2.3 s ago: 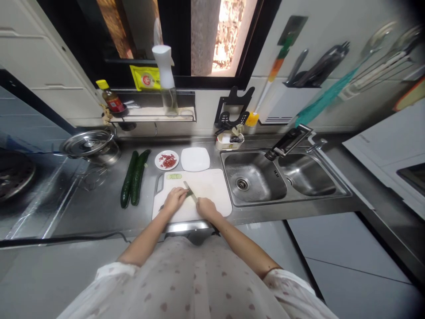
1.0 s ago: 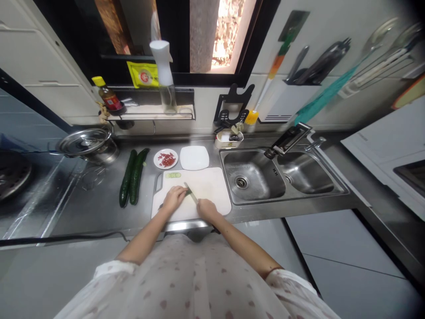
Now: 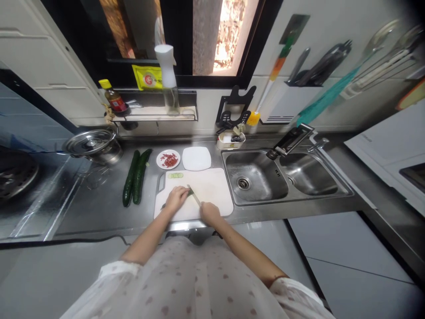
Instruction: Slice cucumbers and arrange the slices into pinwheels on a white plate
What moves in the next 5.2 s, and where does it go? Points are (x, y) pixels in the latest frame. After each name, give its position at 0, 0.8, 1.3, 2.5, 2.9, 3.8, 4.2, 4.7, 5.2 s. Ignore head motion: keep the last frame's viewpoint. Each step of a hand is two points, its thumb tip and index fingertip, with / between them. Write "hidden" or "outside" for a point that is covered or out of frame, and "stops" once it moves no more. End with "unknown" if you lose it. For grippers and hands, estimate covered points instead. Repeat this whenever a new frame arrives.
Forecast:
kitchen knife with black handle: (196, 198) (191, 190) (193, 194) (193, 193) (201, 198) (205, 197) (206, 198) (208, 200) (210, 199)
thin cucumber slice: hidden hidden hidden hidden (196, 193) (193, 191) (194, 193) (189, 184) (184, 174)
left hand: (188, 192)/(190, 191) (187, 192)/(190, 191) (187, 192)/(190, 191) (188, 192)/(190, 191) (186, 191)/(188, 189) (192, 196)/(193, 189) (194, 195)/(193, 194) (189, 185)/(187, 185) (183, 175)/(183, 174)
right hand: (203, 208)/(202, 208) (197, 199)/(197, 199) (200, 204)/(199, 204) (200, 202)/(199, 202) (209, 207)/(208, 208) (216, 200)/(210, 191) (217, 201)/(211, 192) (220, 202)/(214, 195) (222, 203)/(218, 195)

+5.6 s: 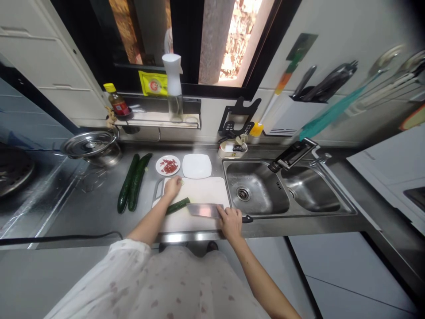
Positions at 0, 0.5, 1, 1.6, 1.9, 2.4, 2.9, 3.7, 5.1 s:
kitchen knife with black handle: (209, 211) (209, 210) (207, 209) (202, 202) (208, 194) (195, 197) (191, 198) (190, 199) (195, 210)
left hand: (180, 182)/(181, 180) (180, 182)/(179, 183) (173, 189)/(173, 188) (180, 200)/(181, 199) (183, 200)/(184, 199) (185, 202)/(187, 200) stops
right hand: (222, 216)/(217, 206) (222, 216)/(217, 206) (219, 215)/(215, 205) (217, 213)/(211, 202) (214, 205)/(211, 201) (199, 205)/(199, 209) (197, 207)/(196, 209) (197, 209)/(195, 209) (202, 220)/(200, 221)

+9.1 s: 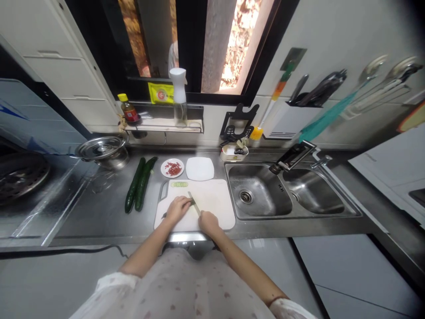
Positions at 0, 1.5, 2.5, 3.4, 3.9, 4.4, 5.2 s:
kitchen knife with black handle: (195, 206) (197, 208) (201, 217) (208, 208) (210, 209) (212, 211) (214, 210)
thin cucumber slice: hidden hidden (196, 207) (198, 201) (199, 203) (198, 198) (189, 183)
left hand: (190, 203)/(193, 201) (189, 203)/(193, 201) (189, 203)/(192, 200) (185, 191)/(186, 189) (198, 203)/(198, 201) (195, 198)/(196, 198) (185, 183)/(186, 182)
right hand: (203, 217)/(201, 217) (205, 220)/(202, 220) (211, 232)/(210, 231) (221, 213)/(218, 205) (222, 213)/(219, 205) (224, 215)/(220, 208) (228, 218)/(225, 209)

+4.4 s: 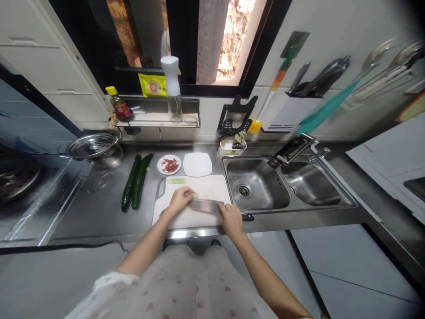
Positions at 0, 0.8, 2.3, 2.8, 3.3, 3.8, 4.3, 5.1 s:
kitchen knife with black handle: (210, 207) (212, 206) (209, 203) (202, 193) (195, 188) (192, 193) (192, 195) (196, 204)
thin cucumber slice: (195, 195) (186, 180) stops
left hand: (193, 194)/(193, 194) (183, 180)/(184, 179) (177, 188)/(179, 186) (182, 196)/(183, 196) (186, 198)/(187, 197) stops
right hand: (222, 211)/(219, 204) (226, 213)/(223, 205) (224, 212)/(219, 202) (209, 200)/(205, 195) (199, 197)/(198, 197) (198, 203)/(198, 204) (198, 205)/(197, 204) (203, 215)/(201, 216)

